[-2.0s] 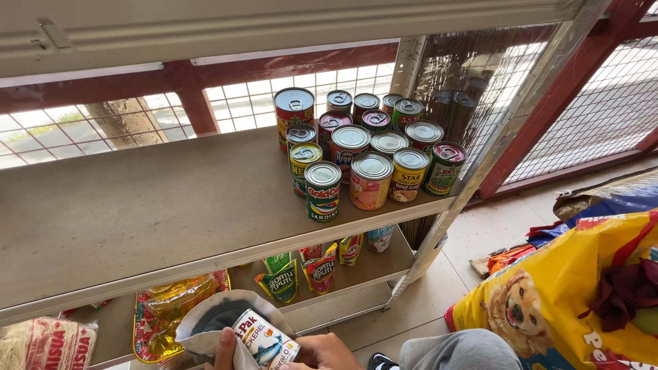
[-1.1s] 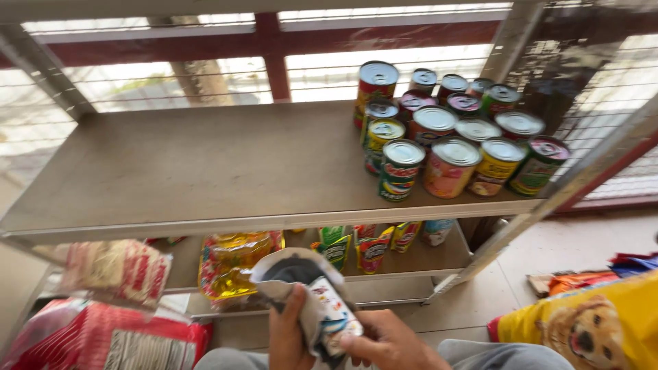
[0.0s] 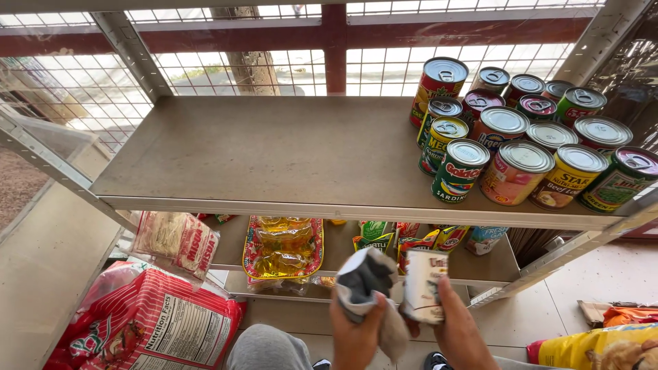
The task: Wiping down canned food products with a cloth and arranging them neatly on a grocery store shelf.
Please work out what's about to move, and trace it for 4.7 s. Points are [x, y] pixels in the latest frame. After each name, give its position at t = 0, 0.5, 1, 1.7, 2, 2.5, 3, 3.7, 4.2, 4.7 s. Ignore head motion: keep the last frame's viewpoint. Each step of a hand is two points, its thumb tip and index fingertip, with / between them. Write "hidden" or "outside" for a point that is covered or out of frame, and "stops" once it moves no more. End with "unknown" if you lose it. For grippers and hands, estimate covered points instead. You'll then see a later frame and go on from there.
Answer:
grey and white cloth: [368, 290] [346, 296] [354, 300] [367, 307] [371, 308] [375, 307] [374, 304] [354, 304] [382, 291] [349, 289]
white Uni-Pak mackerel can: [426, 286] [403, 317] [400, 328] [405, 326] [400, 324] [405, 306] [403, 307] [395, 338] [408, 327] [396, 317]
left hand: [383, 300]/[367, 279] [358, 293]/[354, 287] [356, 292]/[362, 280] [376, 294]/[375, 285] [377, 302]/[370, 282] [382, 310]/[371, 278] [380, 308]/[370, 277] [348, 286]/[354, 289] [387, 312]/[383, 285] [341, 287]/[349, 271]
right hand: [443, 283]/[413, 284] [427, 308]/[408, 303] [411, 327]/[398, 308] [411, 317]/[390, 310] [401, 321]/[381, 319] [410, 320]/[400, 305] [411, 311]/[393, 305] [399, 335]/[384, 339] [421, 326]/[409, 321] [403, 338]/[393, 318]

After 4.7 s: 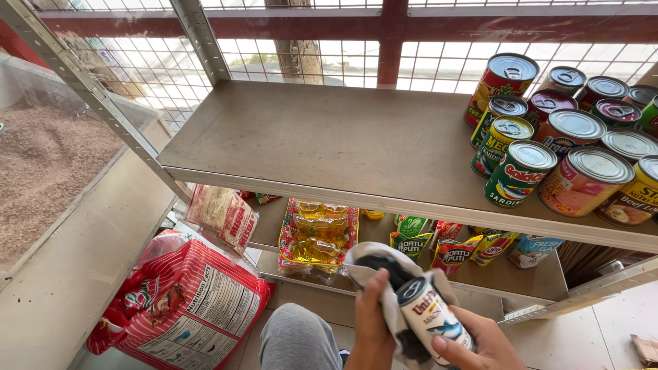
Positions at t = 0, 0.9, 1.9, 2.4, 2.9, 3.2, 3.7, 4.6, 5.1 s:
grey and white cloth: [389, 283] [394, 290] [407, 287] [391, 287] [378, 285] [433, 300] [381, 288] [398, 282] [421, 296]
white Uni-Pak mackerel can: [434, 319] [425, 313] [431, 304] [420, 312] [420, 324] [449, 295] [430, 336] [450, 317] [455, 319]
left hand: [380, 280]/[390, 266] [407, 284]/[396, 269] [424, 293]/[412, 271] [407, 299]/[402, 264] [373, 268]/[377, 258] [450, 311]/[429, 263] [392, 277]/[395, 276] [401, 280]/[396, 266] [431, 288]/[423, 269]
right hand: [439, 340]/[429, 320] [418, 340]/[427, 313] [424, 340]/[440, 317] [435, 328]/[416, 323] [427, 332]/[408, 310] [455, 311]/[441, 285] [435, 344]/[422, 300] [481, 303]/[454, 294] [470, 317]/[464, 295]

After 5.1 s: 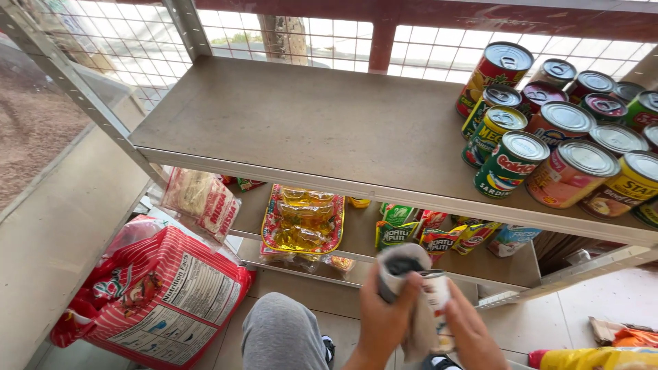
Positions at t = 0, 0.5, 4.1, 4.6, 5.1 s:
white Uni-Pak mackerel can: [438, 308] [428, 329] [444, 87] stops
green 555 sardines can: hidden hidden outside outside [405, 269]
left hand: [420, 279]/[411, 261] [403, 302]/[411, 282] unknown
right hand: [453, 306]/[447, 285] [420, 340]/[407, 297] outside unknown

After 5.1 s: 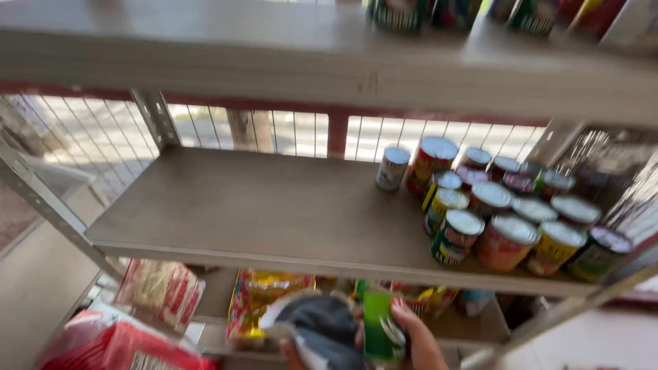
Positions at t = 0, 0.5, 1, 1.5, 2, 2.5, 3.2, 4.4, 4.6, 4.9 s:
grey and white cloth: hidden [370, 342] [400, 342] [380, 327] [393, 310] [408, 349] [375, 328] [416, 324] [401, 319] [411, 326]
green 555 sardines can: [382, 327] [378, 321] [396, 321] [403, 332] [424, 326] [420, 337] [404, 364] [415, 318] [417, 310] [430, 313]
right hand: [398, 310]/[373, 296] [399, 323]/[376, 301] [405, 347]/[399, 318] [415, 327]/[394, 310] [442, 320]/[417, 308] [425, 340]/[411, 314] [417, 347]/[405, 325] [424, 325]/[432, 293] [421, 329]/[417, 301] [445, 314]/[426, 297]

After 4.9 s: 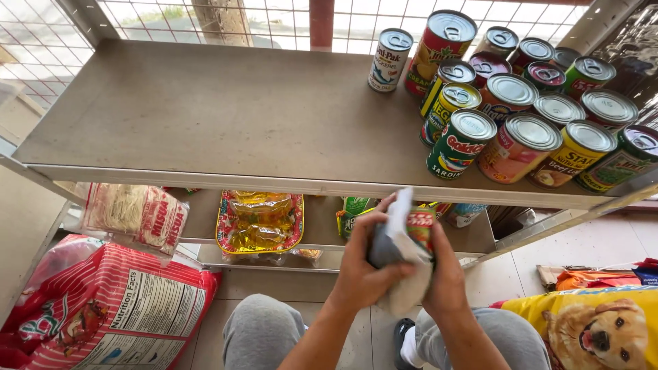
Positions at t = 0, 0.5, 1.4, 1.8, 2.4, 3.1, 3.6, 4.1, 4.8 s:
grey and white cloth: [398, 252] [398, 267] [355, 226] [373, 231] [361, 232] [379, 242] [380, 248] [386, 253] [367, 236]
green 555 sardines can: [419, 236] [408, 245] [395, 267] [400, 258] [400, 263] [420, 249] [410, 264] [413, 266] [401, 274]
left hand: [413, 271]/[388, 220] [423, 298]/[388, 207] [367, 236]/[359, 217] [385, 233]/[376, 217] [376, 232]/[365, 218] [395, 255]/[377, 218] [398, 256]/[376, 215] [411, 280]/[380, 218] [392, 254]/[367, 212]
right hand: [436, 238]/[417, 221] [429, 238]/[410, 219] [404, 253]/[391, 226] [402, 259]/[405, 219] [409, 261]/[401, 240] [438, 235]/[408, 237] [422, 252]/[398, 233] [421, 250]/[402, 232] [422, 251]/[404, 238]

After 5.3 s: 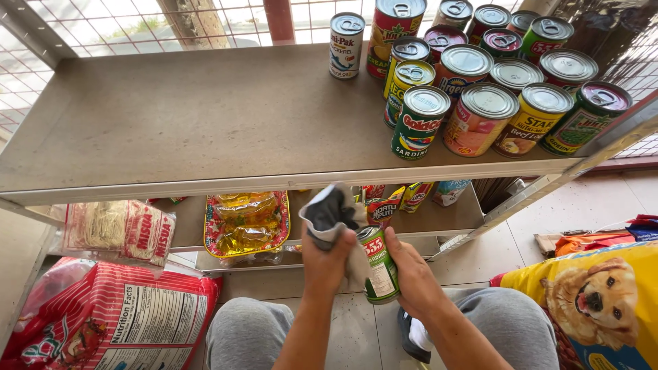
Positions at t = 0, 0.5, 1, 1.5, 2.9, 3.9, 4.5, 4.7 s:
grey and white cloth: [332, 221] [329, 221] [343, 233] [353, 235] [372, 240] [367, 253] [365, 258] [317, 235]
green 555 sardines can: [376, 265] [377, 271] [384, 262] [388, 258] [399, 251] [380, 239] [375, 248] [377, 280]
left hand: [351, 236]/[333, 215] [340, 226]/[332, 215] [359, 234]/[341, 211] [371, 235]/[351, 211] [389, 249]/[369, 209] [394, 259]/[363, 209] [387, 259]/[356, 222] [330, 235]/[311, 218]
right hand: [393, 232]/[364, 250] [384, 241]/[362, 240] [390, 238]/[369, 235] [392, 237]/[373, 229] [403, 230]/[380, 232] [395, 237]/[382, 223] [388, 244]/[371, 240] [387, 248]/[374, 256]

